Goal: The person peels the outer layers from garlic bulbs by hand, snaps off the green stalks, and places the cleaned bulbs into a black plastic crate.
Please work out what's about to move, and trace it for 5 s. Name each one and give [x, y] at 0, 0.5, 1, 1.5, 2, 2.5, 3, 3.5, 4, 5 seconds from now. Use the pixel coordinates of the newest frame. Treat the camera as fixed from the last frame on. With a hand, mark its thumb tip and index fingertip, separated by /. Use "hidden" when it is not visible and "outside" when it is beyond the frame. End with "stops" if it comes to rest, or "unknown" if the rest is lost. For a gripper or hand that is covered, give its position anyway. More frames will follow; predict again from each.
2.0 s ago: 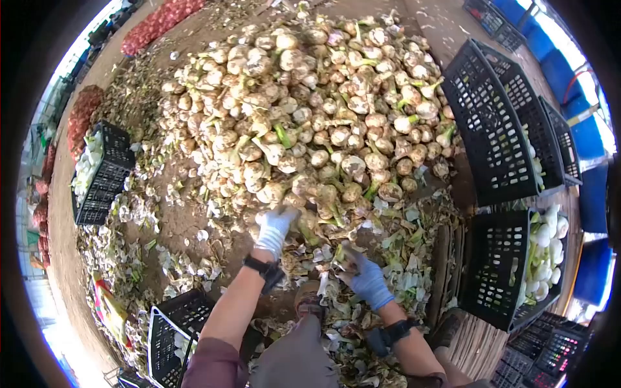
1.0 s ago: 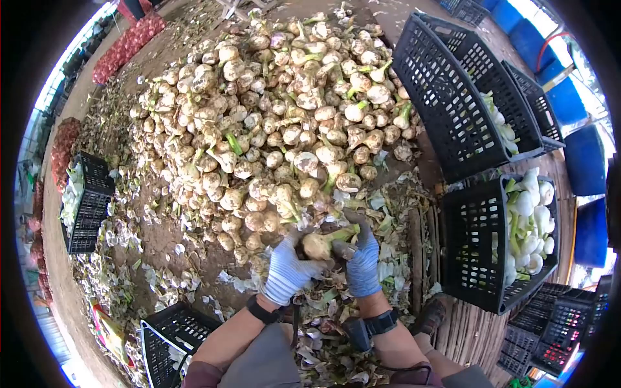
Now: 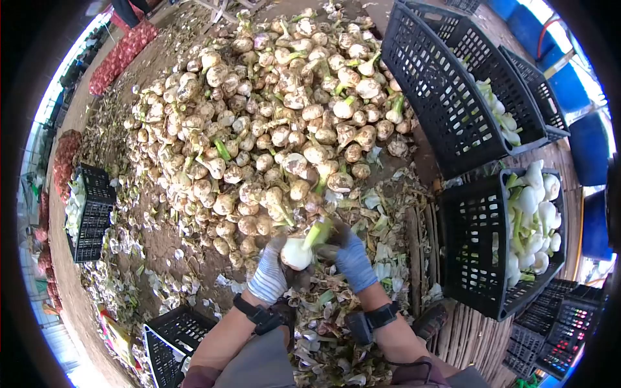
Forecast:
garlic bulb with green stalk: [297, 253] [321, 268] [346, 238] [543, 229] hidden hidden hidden hidden hidden hidden
garlic bulb with green stalk: [340, 181] [340, 181] [340, 181] [340, 181] [327, 197] [309, 252] [301, 252] [298, 247] [300, 246] [328, 234]
left hand: [281, 233]/[307, 244] [306, 250]/[304, 236] [300, 280]/[306, 267] [319, 323]/[323, 312] [298, 248]/[296, 231] [318, 266]/[299, 231] [287, 250]/[299, 232] [286, 243]/[295, 235] [289, 245]/[300, 231] [308, 252]/[306, 239]
right hand: [320, 248]/[326, 224] [341, 254]/[335, 253] [367, 227]/[362, 233] [422, 209]/[406, 193] [329, 204]/[340, 183] [316, 236]/[331, 215] [324, 247]/[327, 220] [317, 250]/[315, 235] [328, 243]/[326, 225] [342, 240]/[347, 226]

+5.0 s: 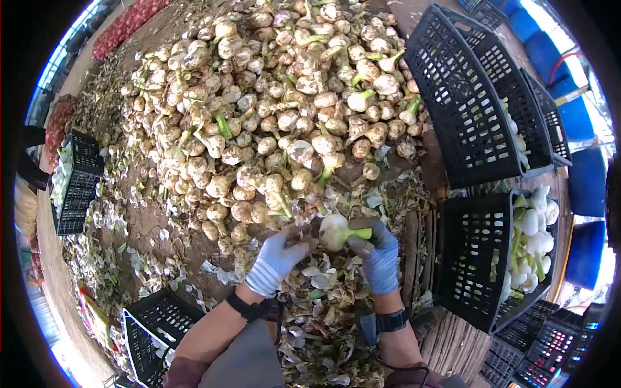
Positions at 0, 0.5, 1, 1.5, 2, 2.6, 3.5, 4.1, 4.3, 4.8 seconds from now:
garlic bulb with green stalk: [334, 232] [322, 233] [347, 223] [473, 236] [347, 227] [341, 239] [525, 238] hidden hidden hidden
garlic bulb with green stalk: [333, 161] [333, 161] [333, 161] [333, 161] [333, 161] [333, 161] [333, 161] [319, 189] [314, 198] [298, 231]
left hand: [310, 249]/[308, 234] [304, 239]/[308, 227] [302, 253]/[297, 253] [302, 279]/[301, 269] [341, 247]/[334, 218] [328, 243]/[325, 246] [317, 297]/[316, 283] [306, 269]/[309, 258] [303, 251]/[295, 224] [310, 250]/[300, 218]
right hand: [349, 240]/[355, 226] [333, 248]/[337, 232] [377, 217]/[371, 216] [476, 237]/[457, 212] [377, 231]/[363, 225] [365, 236]/[365, 228] [500, 244]/[496, 230] [345, 178]/[353, 162] [355, 202]/[356, 194] [325, 235]/[335, 216]

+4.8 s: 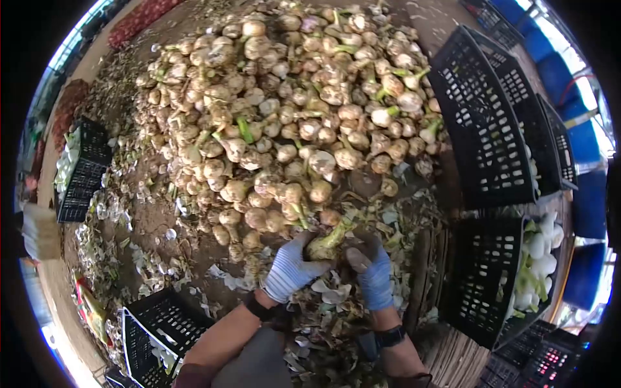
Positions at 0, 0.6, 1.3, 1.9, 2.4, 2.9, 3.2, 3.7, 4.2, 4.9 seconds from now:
garlic bulb with green stalk: [322, 248] [334, 262] [331, 261] [336, 256] [335, 255] [324, 257] [321, 268] [328, 268] [331, 276] [360, 254]
left hand: [332, 266]/[321, 233] [340, 277]/[331, 255] [328, 260]/[332, 247] [340, 270]/[329, 244] [328, 251]/[331, 241] [318, 249]/[324, 246] [309, 246]/[329, 251] [313, 264]/[332, 253] [311, 274]/[334, 256] [325, 273]/[330, 255]
right hand: [347, 253]/[356, 233] [353, 261]/[359, 232] [343, 259]/[344, 245] [356, 252]/[365, 229] [357, 260]/[365, 228] [341, 263]/[344, 247] [341, 271]/[341, 254] [347, 284]/[351, 264] [375, 260]/[380, 233] [381, 256]/[377, 245]

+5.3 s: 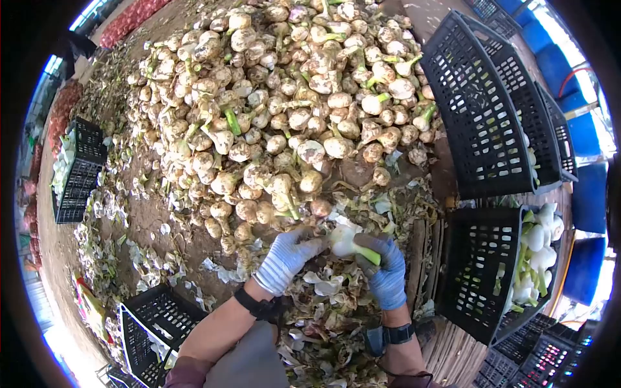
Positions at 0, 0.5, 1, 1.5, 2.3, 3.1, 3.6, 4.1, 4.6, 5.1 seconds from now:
garlic bulb with green stalk: [343, 241] [340, 243] [350, 238] [349, 246] [345, 247] [340, 268] [349, 265] [464, 218] hidden hidden
left hand: [325, 245]/[325, 238] [319, 243]/[323, 238] [337, 255]/[332, 256] [306, 241]/[305, 237] [331, 258]/[328, 252] [315, 244]/[310, 239] [305, 278]/[297, 274] [309, 318]/[307, 310] [325, 286]/[316, 281] [285, 255]/[286, 245]
right hand: [358, 257]/[362, 238] [355, 261]/[354, 243] [357, 248]/[363, 236] [373, 244]/[372, 240] [364, 247]/[365, 245] [366, 273]/[362, 260] [368, 279]/[369, 261] [493, 228]/[481, 215] [373, 202]/[371, 193] [307, 196]/[320, 183]

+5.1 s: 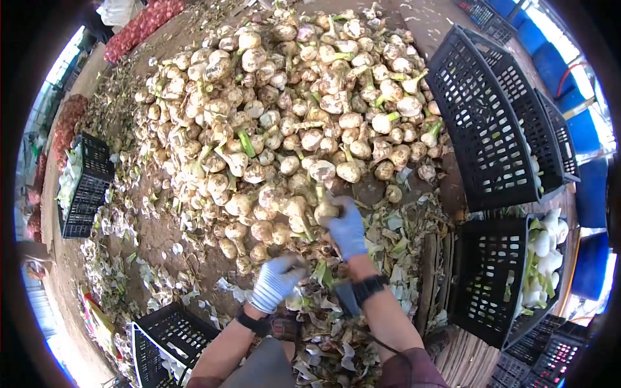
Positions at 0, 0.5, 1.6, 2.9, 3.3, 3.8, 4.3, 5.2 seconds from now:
garlic bulb with green stalk: [326, 212] [320, 261] [335, 268] [331, 264] [329, 277] [351, 263] [365, 257] [365, 273]
left hand: [305, 275]/[304, 265] [325, 277]/[314, 241] [334, 284]/[332, 242] [332, 264]/[330, 252] [323, 273]/[336, 268] [339, 262]/[338, 249] [315, 257]/[316, 241] [363, 346]/[369, 335]
right hand: [323, 217]/[335, 203] [333, 256]/[336, 241] [352, 256]/[356, 233] [352, 263]/[348, 252] [343, 258]/[339, 250] [372, 256]/[366, 252] [387, 256]/[377, 253] [382, 262]/[373, 257]

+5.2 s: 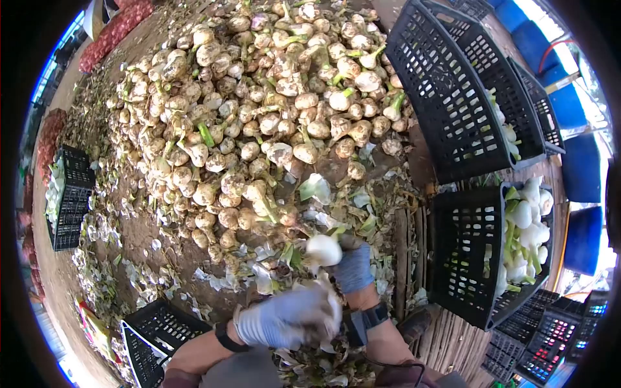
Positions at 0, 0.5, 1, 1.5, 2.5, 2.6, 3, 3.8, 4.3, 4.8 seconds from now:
garlic bulb with green stalk: [323, 251] [351, 241] hidden hidden hidden hidden hidden hidden hidden hidden
dirty brown garlic bulb: hidden hidden hidden hidden hidden hidden hidden [222, 219] [223, 220] [228, 236]
left hand: [315, 327]/[322, 315] [315, 273]/[308, 262] [314, 263]/[318, 239] [290, 267]/[292, 258] [318, 261]/[312, 246] [318, 262]/[312, 249] [330, 264]/[327, 256] [236, 258]/[234, 243] [223, 234]/[220, 215] [241, 258]/[232, 218]
right hand: [340, 240]/[331, 235] [384, 231]/[376, 228] [376, 229]/[345, 207] [299, 250]/[277, 239] [546, 215]/[551, 206] [545, 227]/[551, 218] [537, 206]/[537, 193] [312, 243]/[307, 227] [234, 220]/[240, 201] [249, 225]/[251, 219]

